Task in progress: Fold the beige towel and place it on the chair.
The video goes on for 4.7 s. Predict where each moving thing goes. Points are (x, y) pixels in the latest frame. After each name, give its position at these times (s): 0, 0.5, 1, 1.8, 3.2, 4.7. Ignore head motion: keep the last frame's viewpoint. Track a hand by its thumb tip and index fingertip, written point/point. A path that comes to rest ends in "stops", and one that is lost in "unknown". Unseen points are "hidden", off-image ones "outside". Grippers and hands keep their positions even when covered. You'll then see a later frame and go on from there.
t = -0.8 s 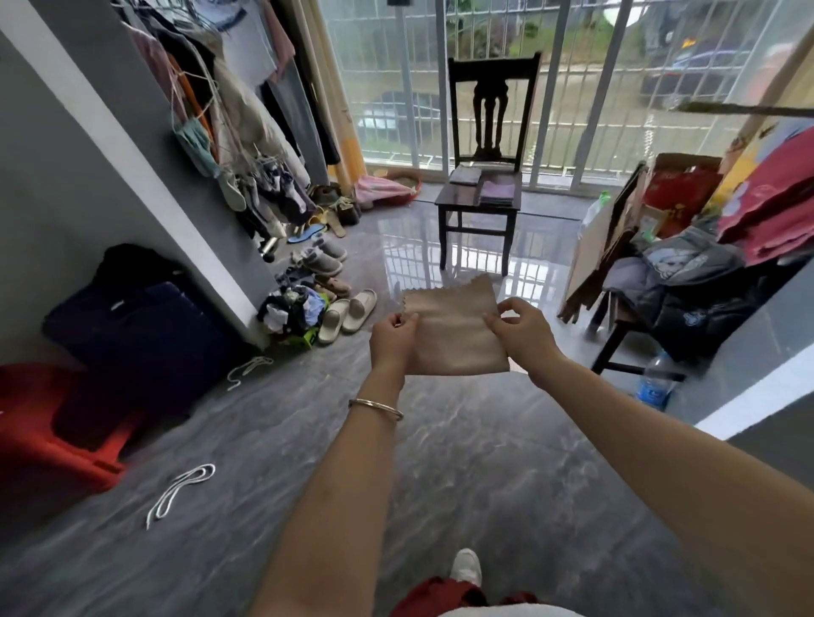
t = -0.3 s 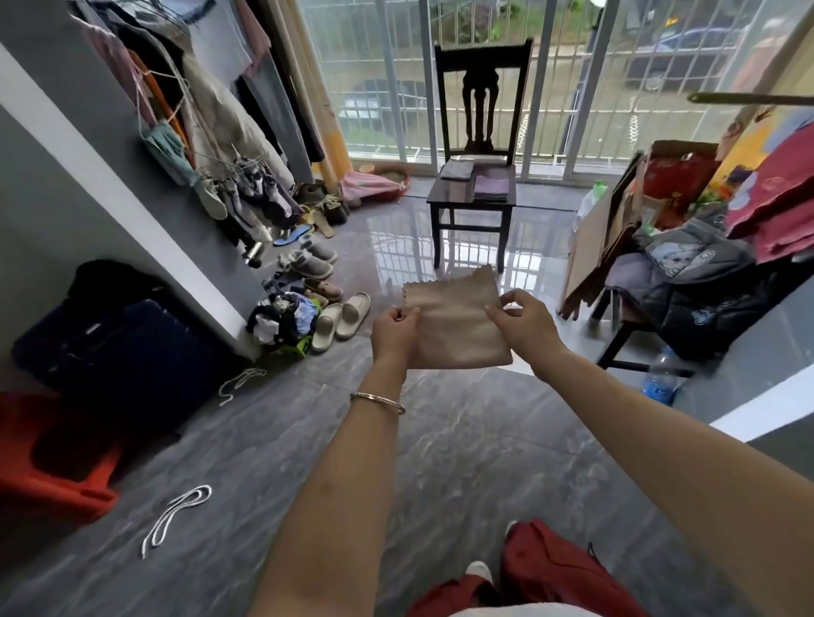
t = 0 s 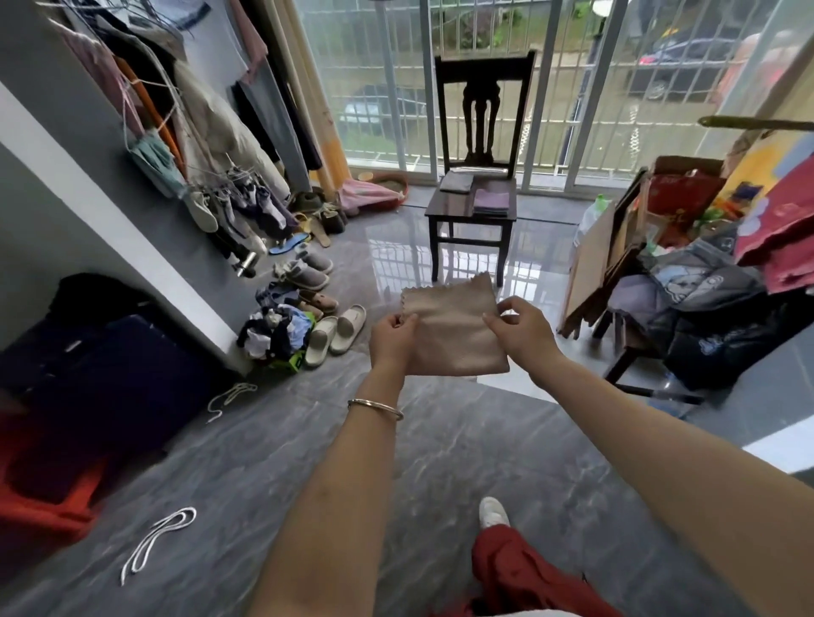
beige towel: (452, 329) (466, 252) (459, 221) (426, 169) (458, 119) (475, 102)
left hand: (415, 315)/(420, 325) (435, 240)/(432, 248) (429, 213)/(428, 222) (402, 164)/(402, 171) (437, 114)/(439, 120) (459, 102)/(460, 103)
right hand: (482, 312)/(492, 316) (491, 235)/(500, 234) (480, 205)/(489, 204) (443, 156)/(448, 155) (474, 106)/(478, 108) (489, 96)/(492, 94)

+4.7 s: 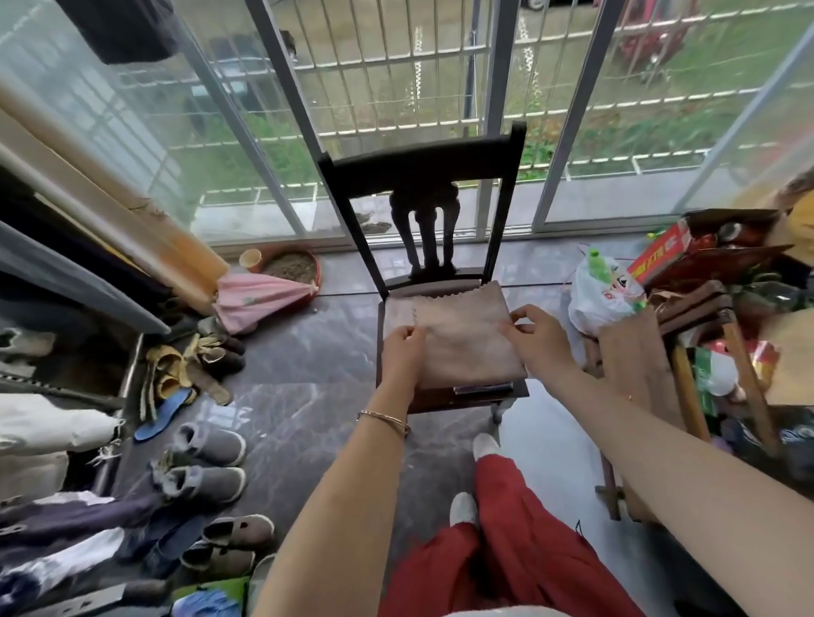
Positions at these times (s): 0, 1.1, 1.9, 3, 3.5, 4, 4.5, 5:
beige towel: (466, 338) (479, 341) (477, 357) (475, 360) (476, 363) (469, 352) (430, 321) (407, 309)
folded pink and purple towels: (473, 344) (473, 344) (473, 344) (473, 344) (473, 344) (467, 335) (436, 305) (409, 293)
left hand: (421, 325)/(428, 339) (451, 331)/(456, 339) (452, 351)/(455, 361) (449, 355)/(443, 360) (460, 358)/(451, 365) (455, 348)/(447, 349) (418, 319)/(405, 316) (393, 307)/(381, 305)
right hand: (497, 321)/(507, 327) (501, 331)/(503, 334) (496, 348)/(499, 352) (494, 352)/(501, 355) (488, 357)/(498, 360) (484, 348)/(492, 348) (448, 319)/(450, 315) (420, 306)/(425, 304)

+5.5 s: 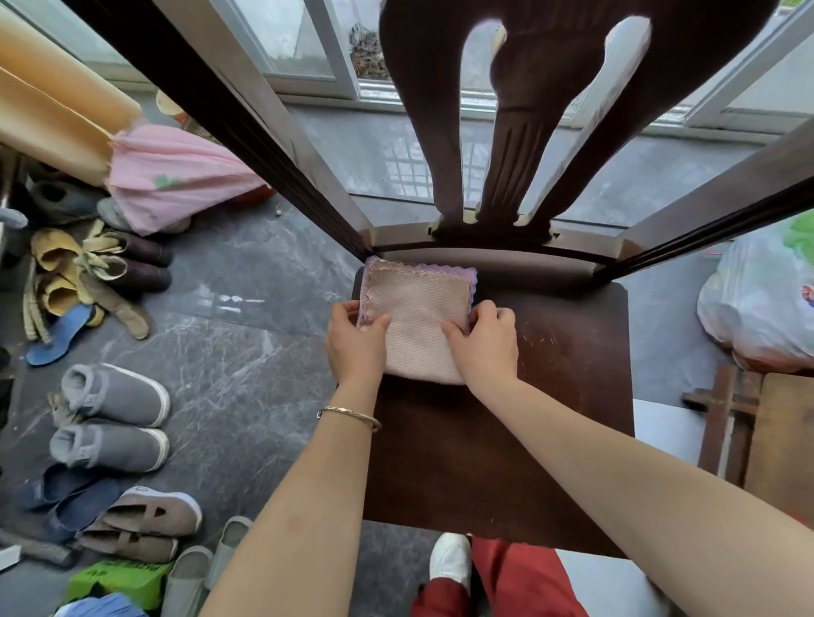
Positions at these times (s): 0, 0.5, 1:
beige towel: (417, 324) (424, 335) (479, 388)
folded pink and purple towels: (430, 270) (432, 277) (486, 326)
left hand: (387, 312)/(365, 304) (397, 324)/(375, 323) (445, 375)/(424, 367)
right hand: (447, 319)/(469, 317) (459, 327)/(466, 332) (518, 382)/(527, 377)

